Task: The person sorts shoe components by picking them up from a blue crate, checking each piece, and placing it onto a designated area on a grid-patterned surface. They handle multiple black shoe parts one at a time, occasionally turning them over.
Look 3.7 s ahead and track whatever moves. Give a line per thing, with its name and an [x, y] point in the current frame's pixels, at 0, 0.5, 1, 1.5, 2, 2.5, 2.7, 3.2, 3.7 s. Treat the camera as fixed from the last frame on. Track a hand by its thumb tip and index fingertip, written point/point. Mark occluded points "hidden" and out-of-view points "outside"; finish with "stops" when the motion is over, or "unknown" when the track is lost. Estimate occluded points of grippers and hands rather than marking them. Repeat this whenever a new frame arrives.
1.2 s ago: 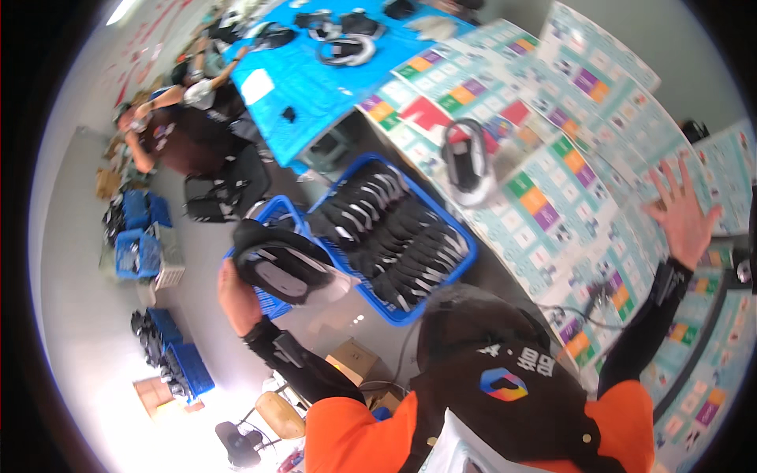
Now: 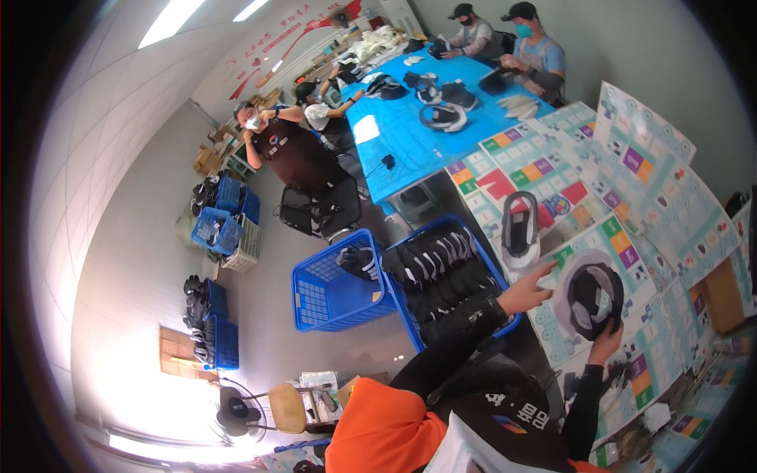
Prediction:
black padded shoe part with gray rim: [589, 297] [586, 299] [603, 313] [607, 317] [607, 317] [603, 313] [602, 313] [606, 316] [608, 319]
spray gun with hose: [617, 374] [617, 374] [621, 370] [607, 349] [609, 344] [607, 339] [605, 340] [595, 346] [612, 347]
left hand: [553, 292]/[557, 260] [591, 286]/[584, 282] [602, 308]/[617, 297] [609, 309]/[623, 299] [606, 309]/[621, 298] [600, 306]/[615, 296] [597, 307]/[613, 296] [602, 310]/[617, 298] [607, 312]/[622, 302]
right hand: [614, 319]/[618, 317] [597, 353]/[611, 347] [603, 382]/[617, 381] [591, 356]/[592, 352] [597, 353]/[597, 350] [596, 349]/[598, 345] [594, 351]/[592, 349] [585, 354]/[587, 349] [601, 355]/[601, 353]

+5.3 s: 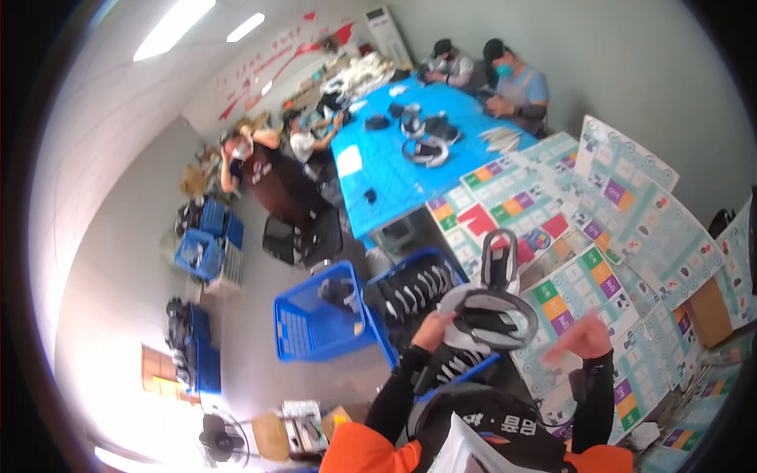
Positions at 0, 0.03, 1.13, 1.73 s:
black padded shoe part with gray rim: [488, 318] [481, 317] [382, 142] [382, 142]
black oval shoe part with white rim: [499, 260] [499, 260] [507, 269] [544, 315]
left hand: [453, 316]/[459, 314] [444, 316]/[450, 316] [501, 271]/[487, 271] [527, 318]/[527, 306]
right hand: [586, 305]/[552, 330] [569, 310]/[543, 338] [583, 373]/[573, 374] [570, 311]/[581, 292]

